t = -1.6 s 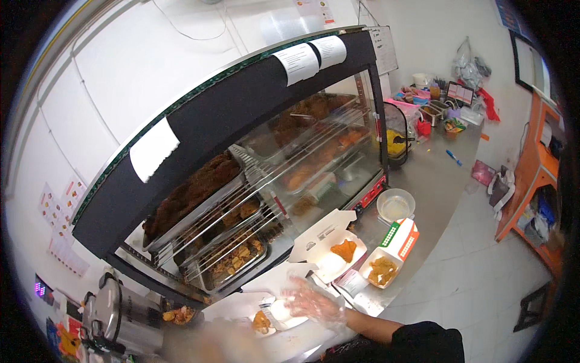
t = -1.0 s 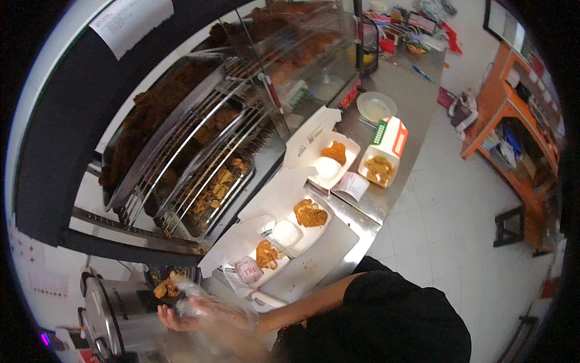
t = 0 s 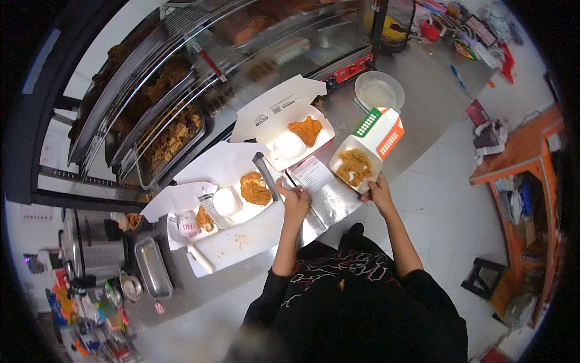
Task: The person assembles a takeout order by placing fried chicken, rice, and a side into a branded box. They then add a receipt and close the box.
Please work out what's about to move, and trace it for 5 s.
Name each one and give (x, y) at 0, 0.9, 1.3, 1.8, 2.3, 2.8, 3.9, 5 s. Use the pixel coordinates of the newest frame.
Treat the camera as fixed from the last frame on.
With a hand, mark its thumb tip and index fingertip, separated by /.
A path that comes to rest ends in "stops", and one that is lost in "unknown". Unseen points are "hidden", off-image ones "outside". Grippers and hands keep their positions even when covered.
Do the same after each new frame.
red and cream branded meal box: (292, 132) (295, 154) (333, 132) (436, 87) (434, 82) stops
small orange and green snack box: (365, 154) (440, 109) (434, 80) (436, 61) (444, 49) stops
printed order receipt: (311, 174) (294, 213) (317, 173) (411, 102) (406, 106) (381, 179) (365, 211) (421, 92)
black mesh food cover: (391, 22) (391, 22) (391, 22) (391, 22) (391, 22) (391, 22) (391, 22) outside
sliding glass warmer door: (285, 50) (285, 50) (285, 50) (285, 50) (285, 50) (270, 37) (157, 98) outside
left hand: (306, 191)/(284, 178) (275, 193)/(269, 197) (329, 176)/(326, 179) (417, 105)/(414, 113) (409, 102)/(399, 104) (378, 175)/(367, 176) (368, 211)/(350, 215) (428, 98)/(418, 96)
right hand: (370, 180)/(372, 170) (447, 131)/(444, 124) (445, 96)/(442, 91) (445, 73)/(444, 71) (382, 16)/outside (345, 11)/(343, 5) (225, 72)/(223, 60) (407, 9)/(410, 5)

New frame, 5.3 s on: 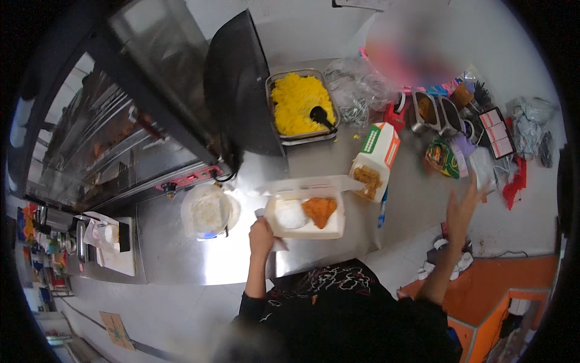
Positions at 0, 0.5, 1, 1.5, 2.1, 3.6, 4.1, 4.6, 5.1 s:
printed order receipt: (270, 231) (348, 172) (325, 108) (310, 108) hidden (319, 155) (326, 154) (330, 152) (331, 152)
black serving scoop: (321, 116) (321, 116) (321, 116) (321, 116) (321, 116) (316, 120) (306, 126) (321, 128) (316, 110)
left hand: (267, 222)/(266, 226) (357, 211)/(317, 148) (355, 161)/(291, 81) (338, 155)/(274, 86) unknown
right hand: (453, 194)/(467, 174) (418, 181)/(430, 160) (364, 98)/(360, 92) (363, 86)/(361, 81) (397, 78)/(396, 60) (324, 124)/(323, 109) (328, 128)/(306, 120) (326, 127)/(318, 126) (321, 116)/(317, 111)

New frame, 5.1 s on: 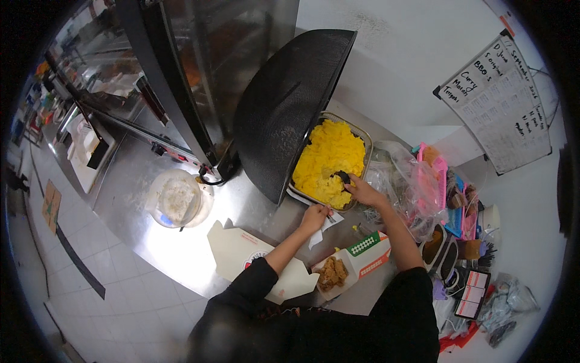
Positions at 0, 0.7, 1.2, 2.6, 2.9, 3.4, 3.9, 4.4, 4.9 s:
red and cream branded meal box: (258, 264) (258, 264) (266, 264) (251, 250) stops
printed order receipt: (325, 226) (318, 230) (234, 263) (384, 324) (432, 328) (458, 337) (410, 315) (373, 329) (303, 300)
blue pen: (326, 308) (326, 308) (326, 308) (326, 308) (326, 308) (330, 297) (334, 286) (288, 344) (276, 322)
black serving scoop: (343, 178) (331, 193) (339, 227) (339, 193) stops
left hand: (330, 206)/(330, 217) (323, 217)/(326, 220) (232, 247)/(242, 241) (345, 328)/(370, 287) (403, 334)/(425, 299) (432, 340)/(451, 313) (328, 290)/(326, 282) (293, 337)/(296, 326) (285, 307)/(283, 306)
right hand: (342, 188)/(343, 180) (340, 190)/(337, 190) (354, 233)/(348, 236) (398, 297)/(403, 262) (416, 333)/(443, 294) (437, 345)/(460, 319) (399, 319)/(408, 303) (357, 337)/(367, 317) (295, 314)/(306, 297)

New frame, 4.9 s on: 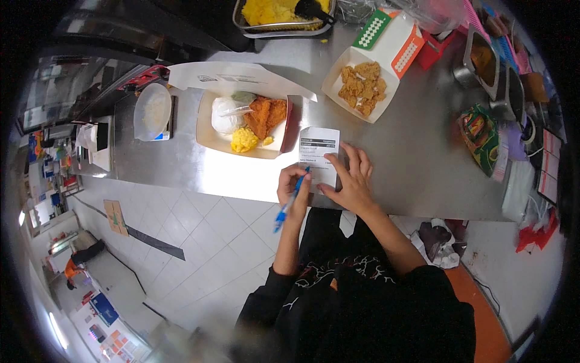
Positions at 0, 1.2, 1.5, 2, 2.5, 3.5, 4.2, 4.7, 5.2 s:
blue pen: (292, 200) (293, 210) (291, 211) (282, 213) (286, 213) (334, 168) stops
left hand: (304, 177)/(301, 176) (306, 179)/(302, 181) (304, 179)/(301, 182) (298, 184)/(295, 189) (302, 185)/(298, 189) (194, 81)/(189, 74) (210, 119)/(211, 104) (212, 155)/(208, 125) (208, 139)/(216, 116)
right hand: (325, 187)/(331, 157) (323, 190)/(323, 155) (322, 191)/(323, 155) (319, 193)/(323, 155) (320, 194)/(324, 156) (283, 98)/(290, 84) (286, 127)/(279, 109) (266, 160)/(278, 131) (264, 149)/(268, 124)

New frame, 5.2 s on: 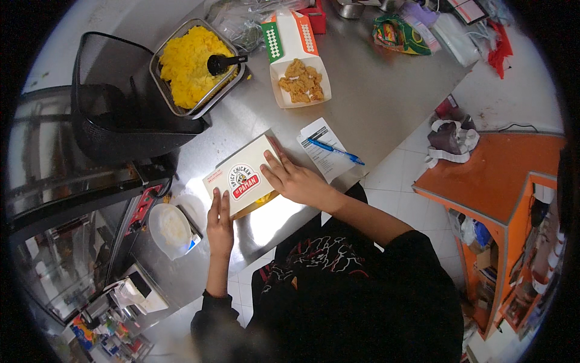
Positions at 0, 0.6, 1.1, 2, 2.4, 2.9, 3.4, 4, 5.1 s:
red and cream branded meal box: (245, 178) (243, 176) (221, 184) (253, 155) (237, 179) (268, 152) stops
small orange and green snack box: (296, 64) (296, 64) (296, 64) (296, 64) (296, 64) (286, 63) (233, 160) (245, 179) (251, 178)
left hand: (232, 215)/(224, 193) (318, 119)/(319, 101) (308, 20)/(297, 18) (264, 179)/(248, 167) (258, 205)/(255, 197) (263, 203)/(254, 190) (212, 141)/(190, 138) (228, 186)/(221, 179) (264, 201)/(268, 179)
right hand: (278, 185)/(266, 166) (270, 205)/(261, 192) (265, 207)/(250, 197) (271, 199)/(265, 191) (273, 197)/(268, 192) (325, 87)/(319, 85) (267, 175)/(271, 141) (268, 195)/(255, 161) (285, 194)/(283, 149)

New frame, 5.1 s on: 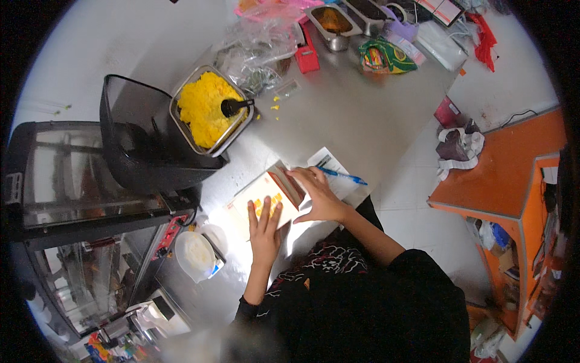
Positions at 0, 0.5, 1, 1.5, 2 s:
small orange and green snack box: (266, 204) (367, 161) (430, 154) (296, 160) (253, 213)
left hand: (279, 224)/(280, 204) (305, 66)/(300, 63) (299, 69)/(297, 74) (296, 185)/(253, 168) (266, 236)/(240, 227)
right hand: (296, 217)/(291, 177) (365, 189)/(383, 150) (428, 168)/(446, 155) (300, 186)/(324, 144) (307, 176)/(310, 144)

